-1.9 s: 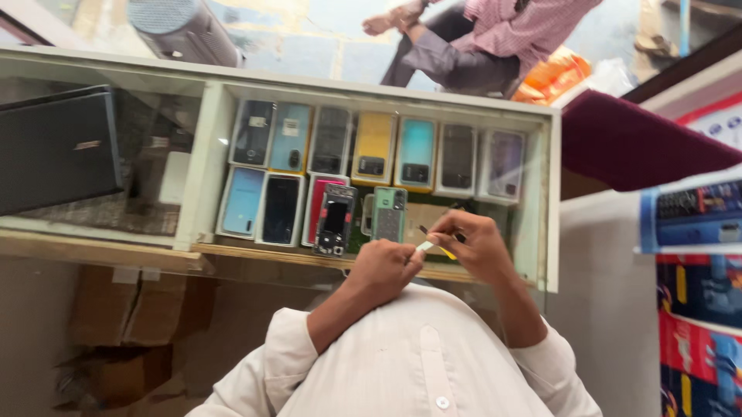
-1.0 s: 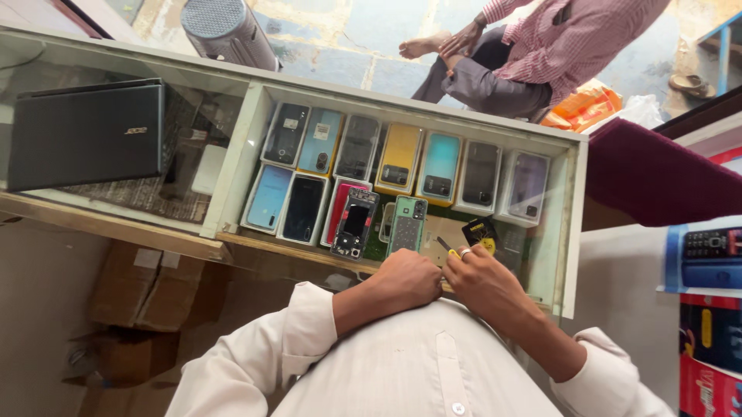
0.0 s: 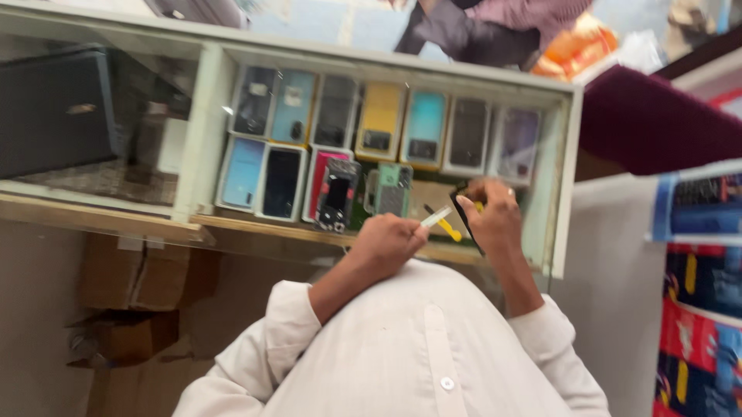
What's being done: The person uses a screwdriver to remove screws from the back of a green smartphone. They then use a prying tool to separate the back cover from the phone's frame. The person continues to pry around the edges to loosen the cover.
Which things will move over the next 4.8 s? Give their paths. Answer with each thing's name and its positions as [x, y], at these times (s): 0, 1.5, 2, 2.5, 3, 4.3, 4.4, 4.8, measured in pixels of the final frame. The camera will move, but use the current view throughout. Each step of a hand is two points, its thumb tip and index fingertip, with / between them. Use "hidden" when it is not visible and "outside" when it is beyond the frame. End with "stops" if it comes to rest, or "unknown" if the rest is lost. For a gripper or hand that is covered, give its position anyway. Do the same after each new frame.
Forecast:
green smartphone: [392, 192] [392, 192] [396, 198] [388, 199] [381, 210] [368, 209] [367, 208] [362, 210]
thin metal prying tool: [436, 218] [466, 233] [452, 221] [438, 208] [417, 220] [396, 213] [395, 213] [388, 212]
left hand: [427, 228]/[412, 245] [402, 213]/[381, 204] [404, 211]/[371, 180] [394, 201]/[398, 194] [382, 213]/[399, 192] [374, 213]/[386, 191] stops
right hand: [461, 198]/[473, 195] [470, 214]/[460, 215] [417, 236]/[417, 236] [436, 216]/[436, 195] [423, 228]/[416, 213] [403, 222]/[397, 210] [402, 222]/[396, 210] [400, 228]/[390, 214]

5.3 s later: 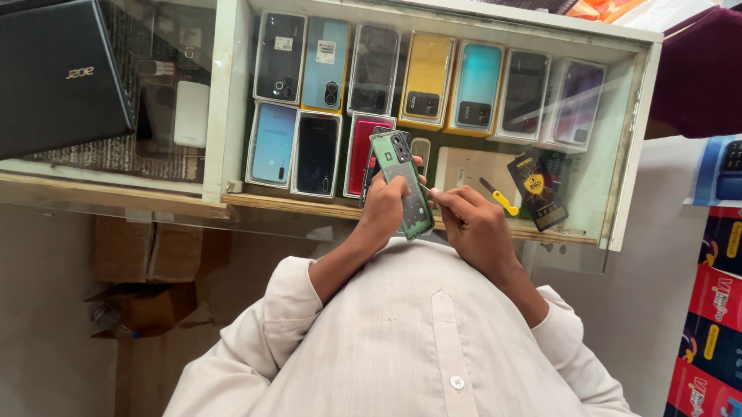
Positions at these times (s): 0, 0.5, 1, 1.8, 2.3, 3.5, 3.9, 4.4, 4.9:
green smartphone: [402, 185] [398, 186] [398, 183] [410, 192] [419, 194] [440, 202] [439, 201] [434, 195] [439, 192]
thin metal prying tool: [430, 192] [423, 188] [423, 184] [441, 193] [455, 196] [480, 204] [486, 205] [482, 200] [479, 196]
left hand: [404, 187]/[419, 161] [400, 184]/[415, 165] [397, 184]/[415, 161] [408, 193]/[434, 176] [418, 196]/[444, 179] [439, 204]/[460, 187] [438, 202]/[461, 186] [434, 197]/[458, 180] [438, 195]/[461, 180]
right hand: [441, 204]/[432, 192] [436, 202]/[422, 189] [435, 196]/[425, 183] [448, 203]/[444, 194] [460, 205]/[456, 195] [483, 211]/[482, 203] [484, 213]/[490, 203] [480, 213]/[484, 194] [488, 195]/[488, 189]

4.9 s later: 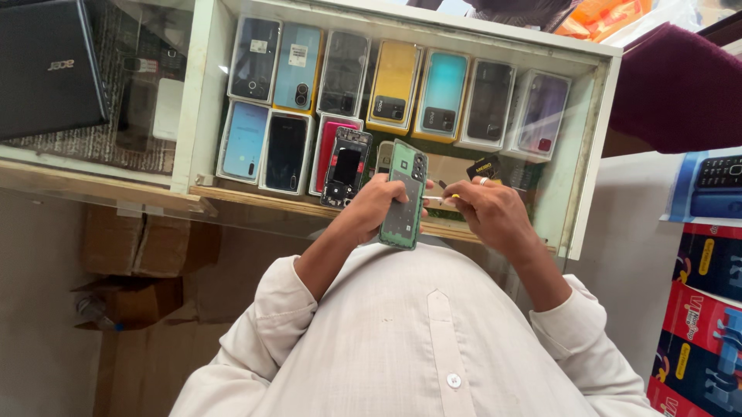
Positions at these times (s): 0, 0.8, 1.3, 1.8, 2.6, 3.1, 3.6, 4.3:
green smartphone: [403, 195] [405, 194] [396, 193] [391, 201] [382, 210] [378, 206] [381, 199] [385, 188]
thin metal prying tool: [441, 199] [442, 198] [434, 204] [433, 208] [420, 208] [417, 202] [430, 198] [423, 186]
left hand: [401, 197]/[426, 184] [408, 194]/[423, 177] [416, 197]/[416, 187] [411, 199]/[410, 195] [385, 203]/[401, 193] [380, 198]/[388, 175] [387, 194]/[392, 169] [404, 184]/[401, 172]
right hand: [449, 199]/[450, 193] [450, 201]/[449, 194] [437, 210]/[437, 208] [438, 211]/[439, 206] [431, 212]/[427, 207] [427, 207]/[425, 200] [432, 205]/[434, 197] [432, 189]/[435, 184]

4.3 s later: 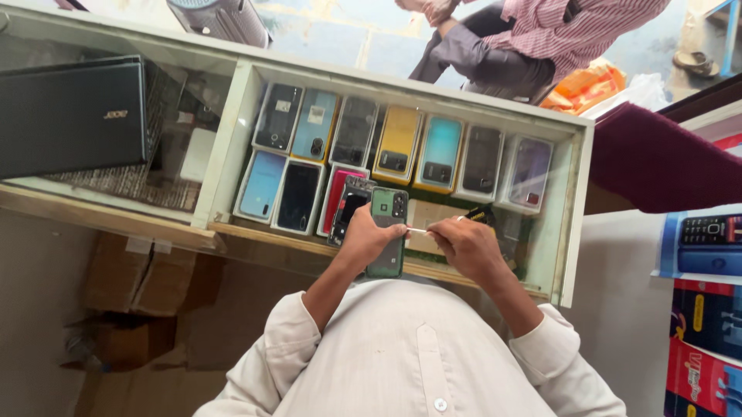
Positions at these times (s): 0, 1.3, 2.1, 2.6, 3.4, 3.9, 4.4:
left hand: [404, 229]/[401, 218] [402, 230]/[399, 226] [390, 234]/[388, 191] [394, 239]/[399, 194] [400, 239]/[402, 200] [407, 233]/[399, 218] [406, 231]/[404, 225]

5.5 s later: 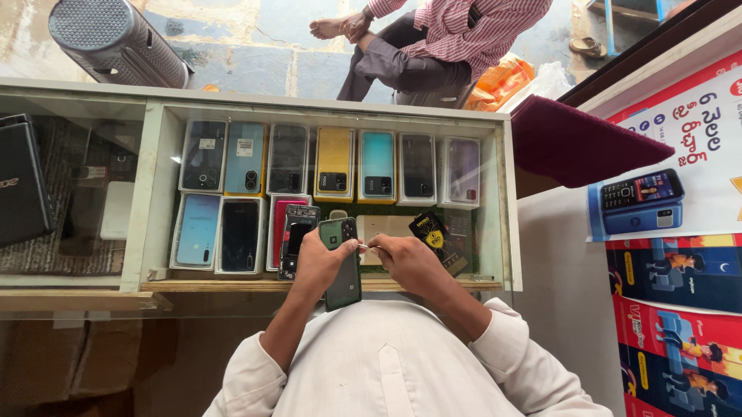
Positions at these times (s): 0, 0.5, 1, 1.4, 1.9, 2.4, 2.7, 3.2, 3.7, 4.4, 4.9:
green smartphone: [341, 263] [341, 260] [349, 255] [354, 252] [367, 257] stops
left hand: [355, 241]/[356, 238] [347, 240]/[345, 223] [351, 232]/[354, 214] [353, 228]/[360, 213] [355, 232]/[370, 224] [357, 238]/[369, 232] [355, 233]/[367, 227] [356, 238]/[370, 234] stops
right hand: [374, 251]/[374, 247] [392, 239]/[383, 226] [380, 258]/[370, 240] [383, 246]/[375, 226] [394, 253]/[391, 242] [382, 256]/[381, 248] [383, 254]/[382, 248] [382, 251]/[381, 248] [384, 256]/[385, 251] [383, 256]/[382, 252] [386, 250]/[383, 245]

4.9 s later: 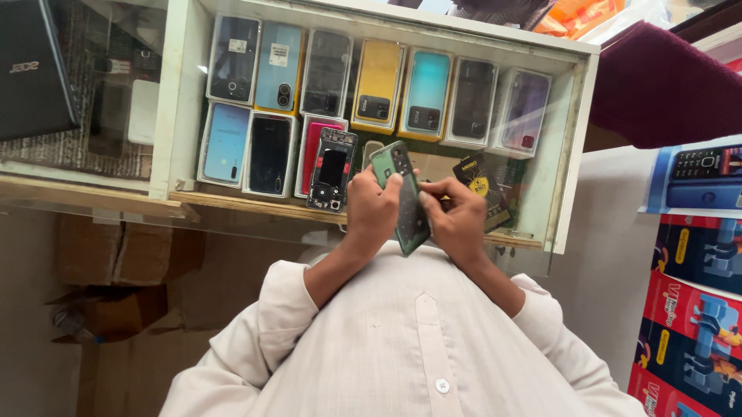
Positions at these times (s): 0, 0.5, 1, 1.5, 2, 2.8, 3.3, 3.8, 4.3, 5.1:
green smartphone: [402, 198] [401, 197] [401, 198] [402, 203] [402, 197] [389, 200] [399, 215] [395, 216] [392, 211] [405, 205]
thin metal prying tool: hidden hidden hidden hidden hidden [466, 227] [474, 231] [442, 227] [430, 226] [433, 232]
left hand: [397, 174]/[408, 172] [394, 171]/[407, 170] [395, 174]/[406, 171] [393, 179]/[402, 176] [398, 169]/[406, 168] [388, 176]/[385, 178] [397, 199]/[394, 197] [399, 198]/[391, 198] [395, 193]/[385, 195] [410, 184]/[395, 187]
right hand: [422, 193]/[420, 187] [422, 199]/[421, 193] [422, 199]/[419, 194] [416, 201]/[413, 197] [437, 187]/[436, 178] [471, 200]/[453, 184] [461, 214]/[438, 204] [421, 217]/[422, 209] [410, 212]/[417, 212] [415, 209]/[424, 210]

